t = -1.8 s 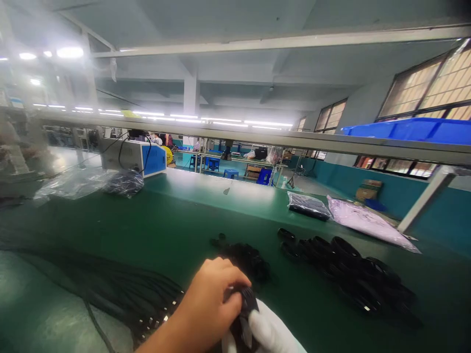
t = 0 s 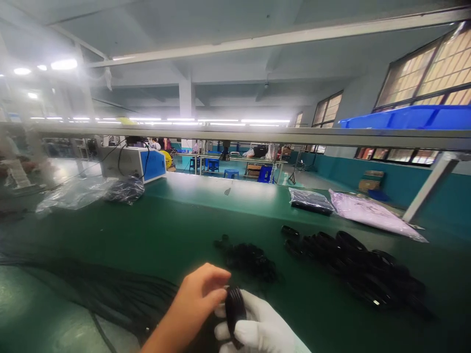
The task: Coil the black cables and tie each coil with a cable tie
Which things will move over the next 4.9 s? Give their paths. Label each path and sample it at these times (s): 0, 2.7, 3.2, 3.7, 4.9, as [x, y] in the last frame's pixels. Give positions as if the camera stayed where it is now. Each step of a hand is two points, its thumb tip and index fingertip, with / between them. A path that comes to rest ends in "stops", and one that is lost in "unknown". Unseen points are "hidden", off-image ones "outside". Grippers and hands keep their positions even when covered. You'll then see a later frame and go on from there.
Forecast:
black cable: hidden hidden hidden [172, 245] [241, 341]
left hand: [221, 293]/[231, 280] [104, 254]/[103, 249] [116, 244]/[115, 238] [129, 188]/[141, 181] [239, 314]/[236, 323]

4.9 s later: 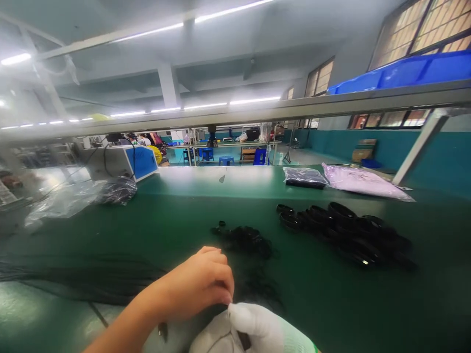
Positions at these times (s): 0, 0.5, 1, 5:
black cable: [234, 319] [292, 272] [240, 315] [247, 299]
left hand: [232, 294]/[228, 303] [213, 286]/[221, 288] [224, 292]/[226, 299] [200, 298]/[211, 298]
right hand: [230, 309]/outside [293, 244]/[280, 256] [249, 311]/[235, 317] [242, 270]/[231, 264]

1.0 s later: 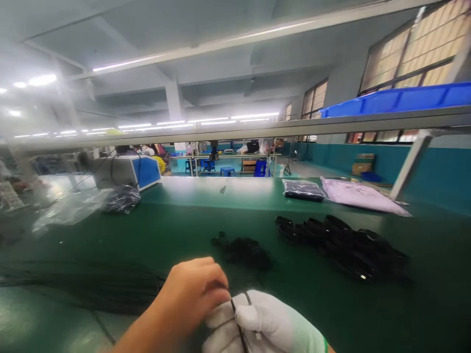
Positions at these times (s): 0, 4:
black cable: [237, 319] [244, 307]
left hand: [223, 298]/[224, 305] [200, 307]/[210, 308]
right hand: [244, 312]/[232, 321] [239, 276]/[229, 272]

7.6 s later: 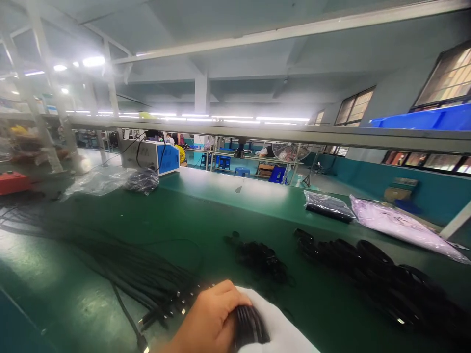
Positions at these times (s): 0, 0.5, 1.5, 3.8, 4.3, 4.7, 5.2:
black cable: [250, 327] [248, 327] [247, 332] [254, 309] [266, 319] [272, 308] [258, 310]
left hand: [233, 314]/[253, 318] [235, 308]/[239, 299] [227, 306]/[235, 301] [238, 343]/[258, 289] [244, 321]/[246, 330] [248, 282]/[248, 276] [242, 290]/[259, 289]
right hand: [234, 334]/[231, 317] [239, 324]/[228, 327] [237, 332]/[229, 323] [247, 332]/[238, 286] [246, 342]/[246, 313] unknown

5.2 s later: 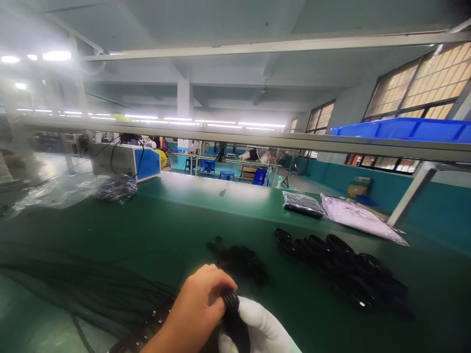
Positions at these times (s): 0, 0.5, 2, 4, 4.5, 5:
black cable: [235, 319] [229, 307] [219, 310] hidden hidden hidden
black cable: hidden hidden hidden hidden [136, 222] outside
left hand: [220, 299]/[237, 295] [218, 295]/[230, 279] [204, 303]/[220, 296] [162, 263]/[165, 265] [146, 227]/[144, 242] [212, 317]/[218, 324]
right hand: [242, 299]/[219, 311] [233, 282]/[213, 299] [219, 339]/[209, 299] unknown

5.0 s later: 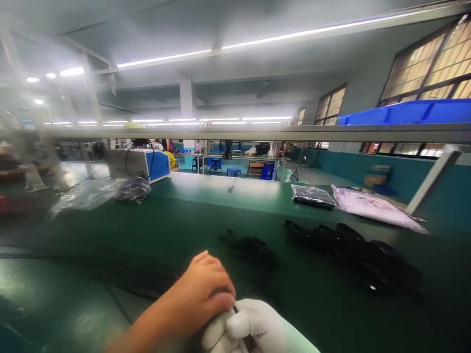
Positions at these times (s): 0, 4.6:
black cable: [239, 319] [252, 307]
left hand: [230, 291]/[235, 296] [220, 286]/[223, 299]

